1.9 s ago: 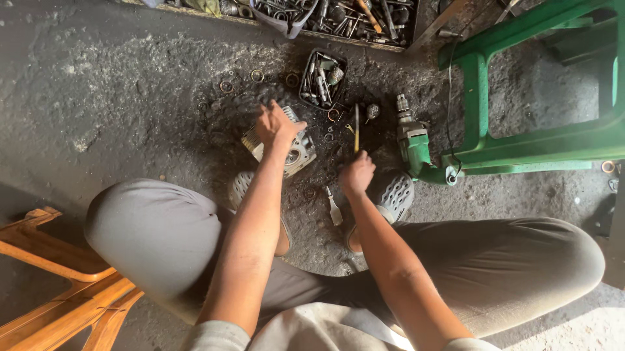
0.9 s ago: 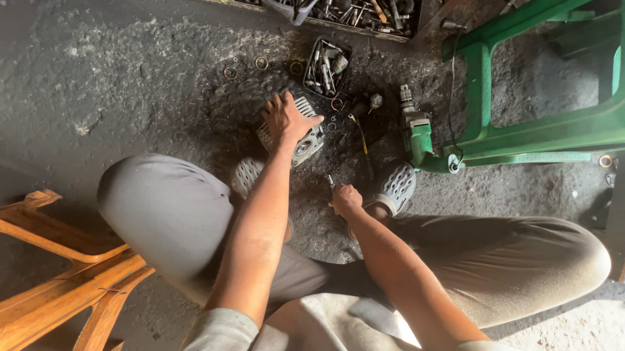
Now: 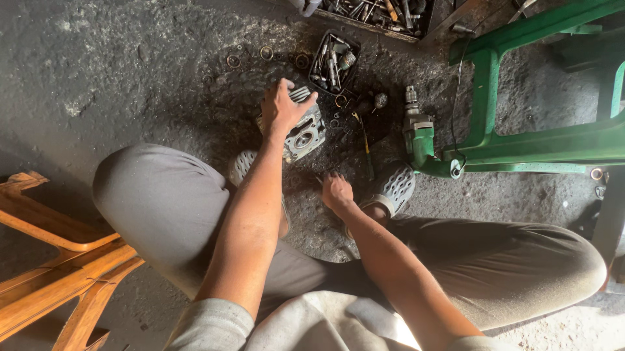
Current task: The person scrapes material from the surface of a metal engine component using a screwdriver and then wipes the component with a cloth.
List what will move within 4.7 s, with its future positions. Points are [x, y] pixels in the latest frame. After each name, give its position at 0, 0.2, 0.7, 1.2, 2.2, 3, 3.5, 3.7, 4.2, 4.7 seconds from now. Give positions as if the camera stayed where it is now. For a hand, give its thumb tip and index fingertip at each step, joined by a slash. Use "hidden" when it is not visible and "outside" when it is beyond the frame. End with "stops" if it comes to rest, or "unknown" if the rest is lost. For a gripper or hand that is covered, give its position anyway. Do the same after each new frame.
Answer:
flat metal scraper blade: [329, 185] [319, 150] [317, 133] [320, 136] [321, 136] [324, 138] [327, 137] [326, 137] [319, 140] [321, 142]
right hand: [321, 190]/[329, 181] [307, 156]/[316, 145] [312, 137]/[316, 136] [317, 143]/[315, 141] [316, 144]/[316, 142] [317, 140]/[324, 142] [315, 140]/[314, 139] stops

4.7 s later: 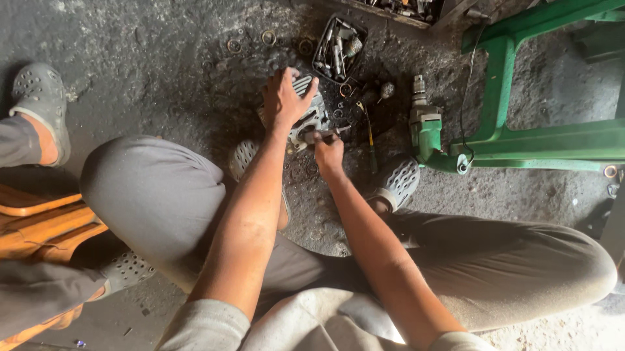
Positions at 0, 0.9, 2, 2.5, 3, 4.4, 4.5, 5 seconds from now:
flat metal scraper blade: [327, 135] [329, 134] [326, 131] [331, 134] [316, 149] [324, 134] [324, 139] [325, 181]
left hand: [315, 80]/[294, 75] [315, 80]/[295, 77] [316, 77]/[295, 73] [313, 79]/[295, 78] [315, 80]/[294, 78] [315, 83]/[297, 82] [316, 83]/[296, 81] [322, 105]/[295, 76]
right hand: [320, 131]/[320, 132] [323, 130]/[322, 130] [316, 130]/[315, 133] [322, 131]/[321, 130] [311, 138]/[310, 139] [315, 138]/[312, 134] [315, 141]/[314, 141] [355, 153]/[361, 152]

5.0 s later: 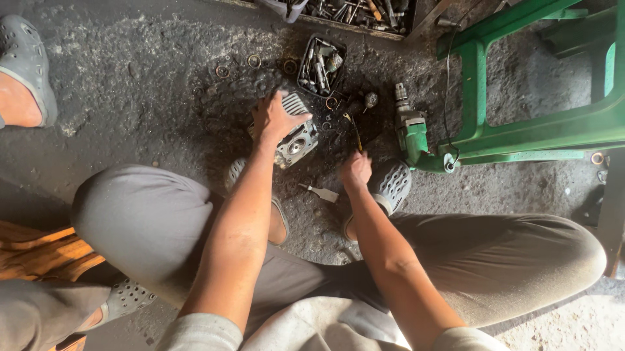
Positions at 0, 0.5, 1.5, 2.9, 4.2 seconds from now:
green-handled screwdriver: [361, 150] [365, 144] [316, 157] [319, 152] [312, 157]
left hand: [310, 118]/[283, 93] [284, 107]/[254, 100] [289, 106]/[251, 97] stops
right hand: [348, 160]/[354, 159] [348, 157]/[354, 153] [317, 168]/[309, 155] [319, 162]/[313, 153] [313, 165]/[308, 157]

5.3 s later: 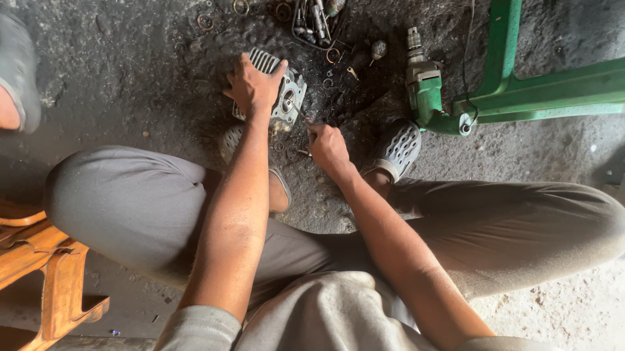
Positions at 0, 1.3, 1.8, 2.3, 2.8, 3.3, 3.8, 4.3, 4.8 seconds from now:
green-handled screwdriver: [312, 126] [315, 121] [318, 121] [315, 124] [332, 99] [318, 123] [318, 124] [318, 124] [319, 142]
left hand: [285, 65]/[239, 52] [287, 65]/[240, 51] [285, 64]/[238, 51] [285, 65]/[238, 52] [284, 66]/[242, 57] [285, 66]/[239, 52] [283, 67]/[239, 55] [282, 66]/[237, 53] [284, 75]/[257, 63]
right hand: [315, 134]/[309, 127] [325, 134]/[314, 119] [323, 132]/[313, 120] [316, 131]/[308, 120] [338, 112]/[342, 101] [318, 128]/[313, 119] [318, 129]/[310, 121] [318, 129]/[312, 120] [314, 138]/[316, 136]

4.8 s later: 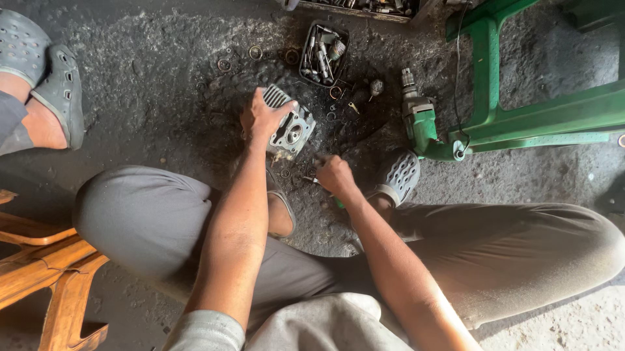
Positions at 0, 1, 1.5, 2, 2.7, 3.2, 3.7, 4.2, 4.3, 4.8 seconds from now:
left hand: [292, 108]/[269, 98] [309, 115]/[289, 100] [308, 112]/[288, 96] [308, 114]/[289, 100] stops
right hand: [320, 163]/[322, 162] [315, 166]/[305, 158] [320, 162]/[314, 159] [321, 165]/[319, 165] [315, 172]/[307, 162] [311, 167]/[306, 158] [316, 159]/[316, 159] [319, 175]/[305, 162] [323, 168]/[312, 160] [327, 163]/[317, 157]

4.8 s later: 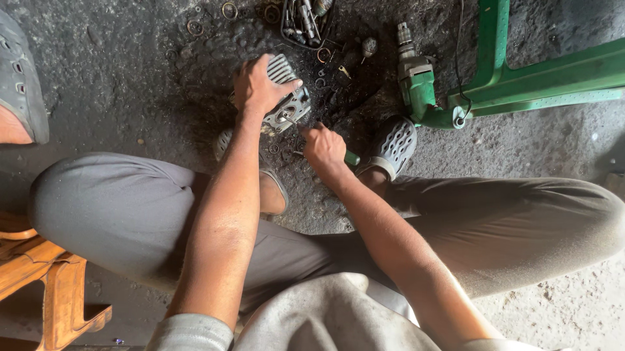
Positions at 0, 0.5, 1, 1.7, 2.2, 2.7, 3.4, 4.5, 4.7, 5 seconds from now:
finned metal cylinder head: [277, 95] [278, 95] [277, 97] [284, 90] [280, 96] [303, 80] [274, 109] [290, 111] [300, 116] [298, 112]
green-handled screwdriver: [314, 135] [313, 138] [308, 146] [287, 158] [305, 136] [349, 83] [295, 104] [327, 124] [337, 118] [333, 116]
left hand: [298, 86]/[272, 65] [298, 86]/[273, 63] [301, 90]/[274, 61] [304, 85]/[279, 62] [298, 78]/[265, 57] [270, 81]/[243, 73] [276, 61]/[267, 72] [286, 88]/[254, 92] [282, 97]/[270, 105] [278, 97]/[276, 104]
right hand: [317, 139]/[306, 132] [315, 144]/[300, 130] [304, 140]/[297, 133] [272, 164]/[270, 161] [303, 123]/[294, 131] [335, 72]/[332, 74] [283, 98]/[280, 100] [317, 128]/[311, 128] [329, 115]/[331, 105] [324, 113]/[328, 105]

